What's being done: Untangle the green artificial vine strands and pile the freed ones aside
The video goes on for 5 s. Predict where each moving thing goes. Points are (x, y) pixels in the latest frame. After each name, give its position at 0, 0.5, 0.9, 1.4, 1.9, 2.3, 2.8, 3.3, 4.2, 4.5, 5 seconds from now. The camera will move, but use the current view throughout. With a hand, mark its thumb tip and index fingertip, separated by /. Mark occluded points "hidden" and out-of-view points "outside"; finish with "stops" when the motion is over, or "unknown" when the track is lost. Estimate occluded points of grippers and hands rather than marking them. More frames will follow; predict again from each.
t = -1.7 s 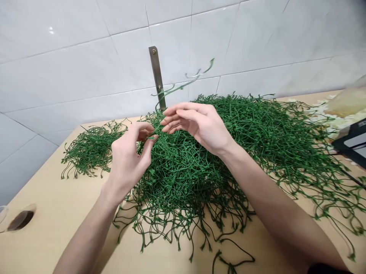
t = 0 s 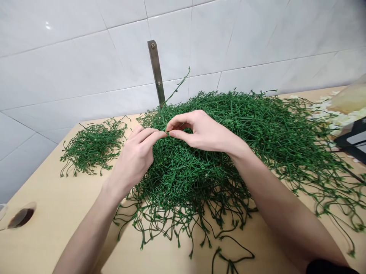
green branched artificial vine strand: (166, 129) (166, 131) (165, 132) (163, 132) (163, 132) (161, 135) (155, 129) (157, 132) (160, 135) (161, 133) (158, 131)
left hand: (149, 139)/(169, 137) (148, 143)/(166, 141) (154, 140)/(166, 141) (155, 141)/(164, 137) (154, 141)/(163, 136) (152, 142)/(164, 138) (146, 136)/(153, 134) (152, 137)/(154, 130) (156, 143)/(162, 133) (154, 140)/(158, 131) (153, 137)/(154, 130)
right hand: (171, 133)/(167, 137) (171, 139)/(169, 141) (170, 143)/(169, 143) (170, 143)/(169, 142) (171, 138)/(172, 133) (170, 140)/(168, 134) (178, 133)/(168, 134) (166, 139)/(158, 138) (169, 138)/(160, 132) (172, 137)/(162, 131) (164, 135)/(164, 133)

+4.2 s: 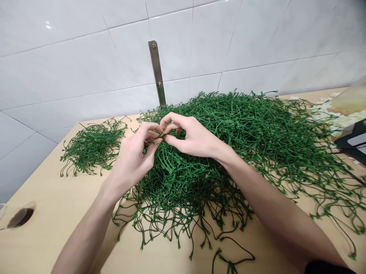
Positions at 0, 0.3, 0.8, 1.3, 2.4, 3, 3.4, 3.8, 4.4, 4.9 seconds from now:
green branched artificial vine strand: (161, 135) (161, 134) (158, 131) (160, 133) (156, 133) (152, 133) (156, 131) (156, 133) (162, 136) (159, 133)
left hand: (157, 143)/(162, 134) (155, 141)/(158, 132) (154, 137)/(154, 130) (155, 139)/(158, 132) (150, 144)/(165, 139) (150, 135)/(150, 126) (150, 135)/(150, 123) (151, 136)/(151, 125) (159, 141)/(162, 138) (155, 137)/(157, 134)
right hand: (169, 138)/(160, 133) (173, 137)/(163, 131) (164, 135)/(164, 134) (166, 136)/(165, 137) (170, 138)/(163, 142) (174, 129)/(167, 133) (161, 133)/(158, 142) (159, 138)/(160, 135) (167, 137)/(168, 133) (163, 138)/(166, 127)

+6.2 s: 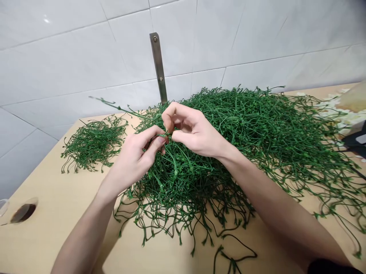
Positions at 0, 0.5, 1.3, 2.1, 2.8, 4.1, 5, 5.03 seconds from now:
green branched artificial vine strand: (168, 135) (168, 138) (172, 141) (195, 179) (193, 182) (195, 174) stops
left hand: (164, 138)/(165, 148) (164, 140)/(166, 147) (170, 147)/(169, 158) (191, 179)/(192, 193) (190, 183)/(193, 197) (188, 184)/(193, 178) (192, 186)/(191, 182) (192, 186)/(191, 183)
right hand: (174, 135)/(172, 130) (184, 136)/(170, 133) (175, 148)/(174, 136) (201, 186)/(203, 177) (200, 185)/(198, 183) (199, 180)/(201, 173) (198, 184)/(198, 191) (197, 186)/(199, 191)

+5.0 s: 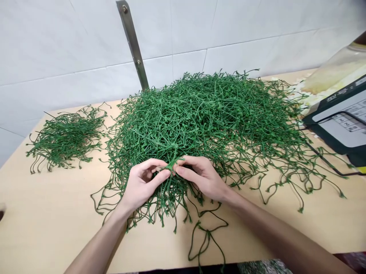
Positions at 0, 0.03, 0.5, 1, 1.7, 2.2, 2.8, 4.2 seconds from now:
green branched artificial vine strand: (172, 163) (172, 163) (174, 166) (177, 166) (179, 169) (180, 170) (177, 165) (175, 164)
left hand: (170, 172)/(168, 169) (170, 172)/(169, 169) (169, 171)/(174, 172) (170, 174)/(174, 173) (171, 179)/(174, 176) (175, 181)/(179, 179) (171, 173)/(172, 178) (172, 175)/(173, 176)
right hand: (174, 170)/(175, 176) (173, 172)/(176, 177) (173, 184)/(175, 179) (180, 177)/(183, 180) (176, 183)/(179, 178) (183, 180)/(183, 178) (182, 174)/(172, 181) (176, 175)/(177, 168)

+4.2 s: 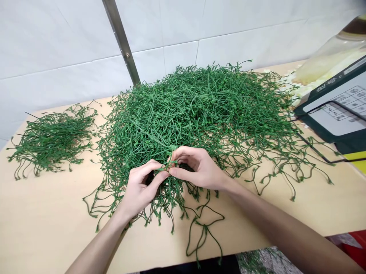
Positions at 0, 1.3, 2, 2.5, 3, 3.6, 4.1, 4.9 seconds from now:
green branched artificial vine strand: (169, 161) (171, 166) (171, 169) (169, 169) (171, 167) (171, 172) (171, 167) (169, 162)
left hand: (167, 173)/(168, 174) (168, 178)/(168, 180) (168, 183)/(172, 183) (171, 185)/(173, 187) (170, 183)/(173, 183) (175, 187)/(178, 184) (170, 184)/(177, 185) (168, 176)/(169, 176)
right hand: (170, 172)/(171, 166) (172, 180)/(177, 172) (174, 181)/(171, 179) (176, 182)/(173, 181) (178, 179)/(175, 180) (179, 186)/(181, 186) (175, 182)/(176, 183) (173, 171)/(168, 167)

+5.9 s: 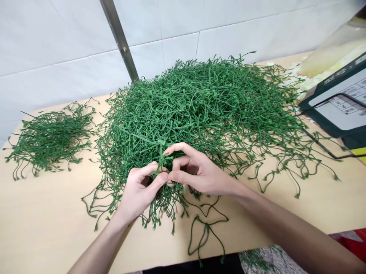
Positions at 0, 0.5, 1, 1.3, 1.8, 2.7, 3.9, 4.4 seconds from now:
green branched artificial vine strand: (161, 161) (163, 165) (161, 166) (154, 161) (151, 161) (161, 162) (159, 165) (157, 163)
left hand: (169, 173)/(169, 182) (171, 183)/(168, 197) (164, 185)/(165, 206) (161, 172)/(172, 173) (160, 169)/(157, 165) (167, 168)/(163, 160) (169, 173)/(165, 191) (165, 168)/(158, 185)
right hand: (169, 178)/(165, 158) (175, 178)/(167, 166) (193, 167)/(183, 156) (182, 152)/(182, 167) (169, 164)/(170, 168) (163, 187)/(167, 187) (166, 188)/(174, 190) (164, 182)/(177, 188)

